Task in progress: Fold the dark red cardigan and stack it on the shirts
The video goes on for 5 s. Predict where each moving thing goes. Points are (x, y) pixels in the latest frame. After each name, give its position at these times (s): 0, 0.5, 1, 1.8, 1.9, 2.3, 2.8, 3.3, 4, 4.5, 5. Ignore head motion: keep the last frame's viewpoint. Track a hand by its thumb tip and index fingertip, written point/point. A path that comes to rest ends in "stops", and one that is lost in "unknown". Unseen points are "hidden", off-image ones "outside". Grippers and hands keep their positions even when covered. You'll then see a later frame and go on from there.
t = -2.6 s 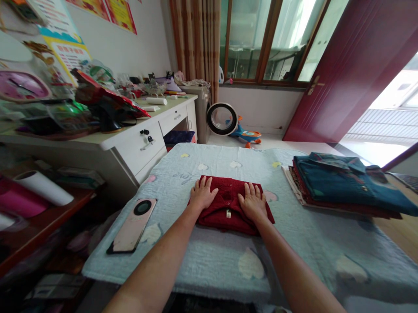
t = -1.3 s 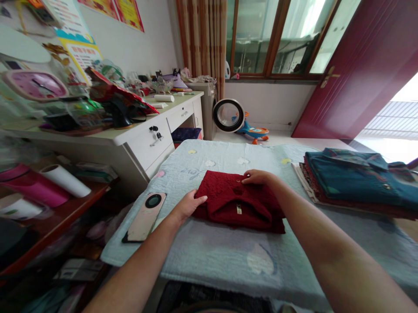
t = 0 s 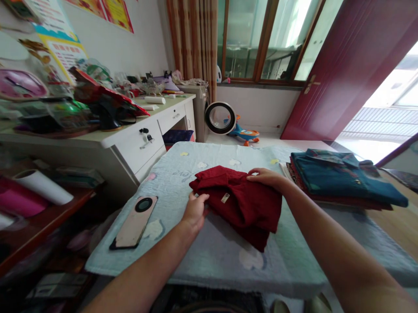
dark red cardigan: (240, 201) (225, 206) (224, 206) (227, 205) (228, 206) (228, 206) (226, 207) (227, 205) (226, 205) (226, 206) (230, 204)
left hand: (210, 194)/(205, 188) (217, 175)/(214, 172) (214, 196)/(206, 191) (215, 181)/(215, 175) (214, 181)/(216, 174) (218, 197)/(226, 192) (201, 189)/(195, 180) (199, 186)/(200, 181) (202, 187)/(202, 186) (200, 183)/(198, 187) (224, 194)/(220, 182)
right hand: (247, 179)/(248, 176) (245, 205)/(250, 195) (239, 174)/(241, 170) (255, 192)/(253, 184) (257, 198)/(256, 188) (239, 189)/(234, 189) (236, 185)/(233, 182) (227, 190)/(227, 189) (233, 179)/(232, 178) (234, 178)/(234, 175) (238, 186)/(237, 185)

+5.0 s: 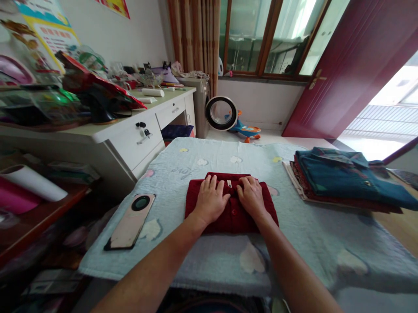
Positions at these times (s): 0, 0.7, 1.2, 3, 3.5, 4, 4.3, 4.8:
dark red cardigan: (231, 204) (231, 205) (230, 205) (389, 153) (360, 167) (361, 173) stops
left hand: (225, 194)/(221, 181) (226, 198)/(221, 182) (200, 197)/(187, 185) (349, 138)/(342, 132) (322, 154)/(300, 148) (359, 174)/(347, 159) (346, 161)/(340, 151) (326, 155)/(321, 153)
right hand: (240, 186)/(238, 184) (239, 188)/(239, 177) (261, 197)/(262, 191) outside (400, 163)/(415, 163) (349, 159)/(353, 153) (345, 160)/(350, 153) (351, 158)/(360, 153)

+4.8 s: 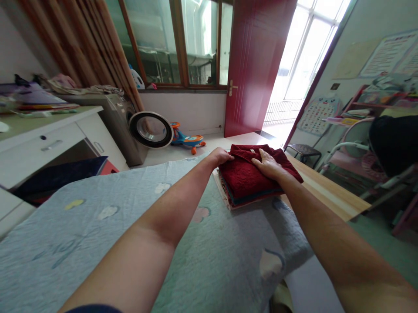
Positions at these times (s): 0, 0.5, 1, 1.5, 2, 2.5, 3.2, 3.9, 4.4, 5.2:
left hand: (234, 160)/(232, 159) (225, 156)/(223, 156) (199, 191)/(194, 181) (173, 226)/(169, 213) (172, 226)/(168, 213) (168, 226)/(168, 216) (166, 227)/(168, 219) (163, 228)/(166, 223) stops
right hand: (251, 158)/(258, 150) (250, 158)/(257, 151) (247, 153)/(254, 146) (243, 157)/(251, 150) (203, 193)/(200, 183) (185, 222)/(186, 215) (187, 222)/(187, 213) (189, 220)/(187, 213) (191, 216)/(189, 212) (253, 188)/(254, 189)

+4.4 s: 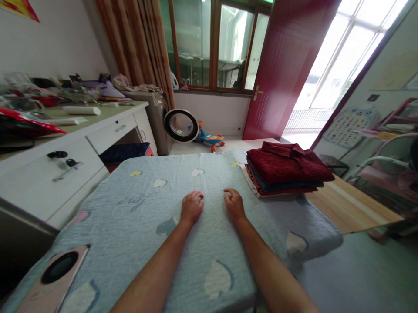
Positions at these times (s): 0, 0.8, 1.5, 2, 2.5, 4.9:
dark red cardigan: (287, 163) (287, 163) (249, 174) (218, 212) (212, 194) (184, 199)
left hand: (201, 201)/(204, 199) (201, 201)/(204, 199) (197, 175)/(206, 179) (204, 204)/(205, 193) (199, 185)/(196, 170) unknown
right hand: (226, 195)/(223, 192) (286, 177)/(286, 179) (246, 189)/(247, 177) unknown

